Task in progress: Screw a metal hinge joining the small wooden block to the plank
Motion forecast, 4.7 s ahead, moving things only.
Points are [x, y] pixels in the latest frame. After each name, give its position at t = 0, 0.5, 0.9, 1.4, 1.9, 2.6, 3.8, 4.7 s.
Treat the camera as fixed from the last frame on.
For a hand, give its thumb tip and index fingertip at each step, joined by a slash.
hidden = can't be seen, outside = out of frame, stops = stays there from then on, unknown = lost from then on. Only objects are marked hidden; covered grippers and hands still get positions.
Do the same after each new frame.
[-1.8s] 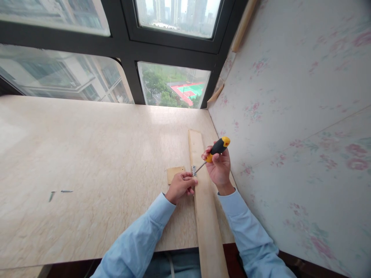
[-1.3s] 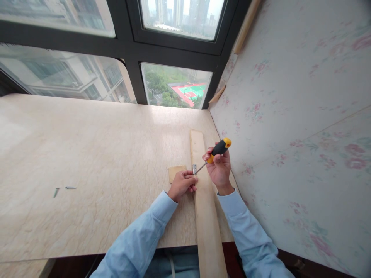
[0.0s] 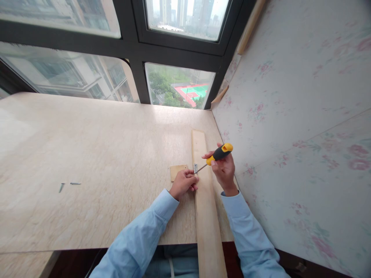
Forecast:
right hand: [211, 161]/[217, 146] [210, 160]/[218, 140] [207, 161]/[215, 148] [210, 162]/[213, 147] [208, 161]/[217, 143] [210, 163]/[214, 149] [215, 160]/[220, 153] [213, 162]/[215, 149]

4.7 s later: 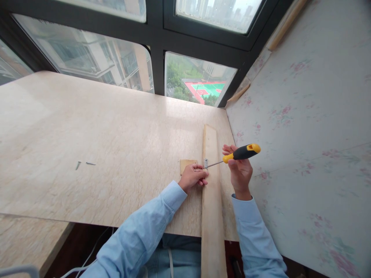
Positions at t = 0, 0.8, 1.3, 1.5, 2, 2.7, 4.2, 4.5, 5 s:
right hand: [229, 160]/[232, 148] [222, 160]/[230, 151] [227, 159]/[234, 145] [224, 159]/[232, 150] [228, 159]/[237, 148] [241, 156]/[253, 147] [244, 154]/[250, 146] [236, 153]/[248, 143] [237, 152]/[248, 146]

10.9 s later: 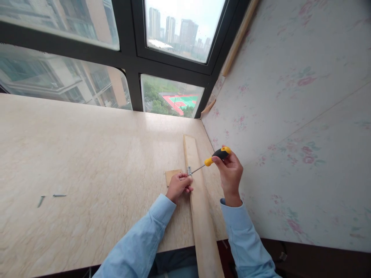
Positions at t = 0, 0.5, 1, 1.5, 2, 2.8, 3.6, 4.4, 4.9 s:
yellow and black screwdriver: [213, 158] [227, 164] [199, 169] stops
right hand: [213, 156]/[222, 148] [224, 156]/[228, 152] [194, 174]/[195, 174] [194, 173]/[194, 173] [192, 172]/[193, 172] [192, 173]/[191, 169] [194, 173]/[191, 169] [194, 173]/[190, 168] [192, 172]/[194, 172]

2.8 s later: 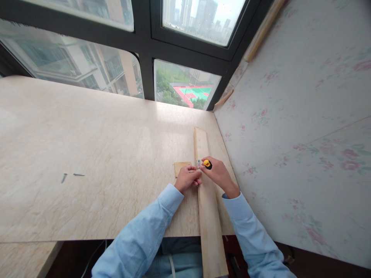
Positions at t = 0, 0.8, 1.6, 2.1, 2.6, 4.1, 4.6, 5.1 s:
yellow and black screwdriver: [207, 164] [207, 165] [206, 165] [206, 164] [206, 166] [101, 162] [109, 156] [179, 146]
small metal screw: [200, 168] [201, 169] [201, 169] [200, 168] [202, 169] hidden [69, 173] [69, 173]
right hand: [201, 166]/[201, 162] [203, 167]/[200, 162] [203, 167]/[199, 161] [201, 165]/[203, 166] [203, 166]/[200, 161] [101, 168]/[103, 167] [106, 163]/[109, 162] [160, 150]/[165, 141]

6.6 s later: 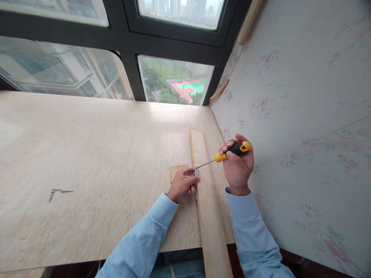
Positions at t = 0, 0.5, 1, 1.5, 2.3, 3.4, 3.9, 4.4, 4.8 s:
yellow and black screwdriver: [227, 154] [223, 154] [220, 152] [215, 152] [217, 154] [219, 154] stops
right hand: [228, 153]/[238, 137] [223, 153]/[233, 137] [219, 152]/[230, 134] [220, 152]/[221, 140] [210, 156]/[224, 142] [215, 154]/[229, 140] [218, 154]/[236, 144] [222, 153]/[235, 144] [230, 156]/[233, 137]

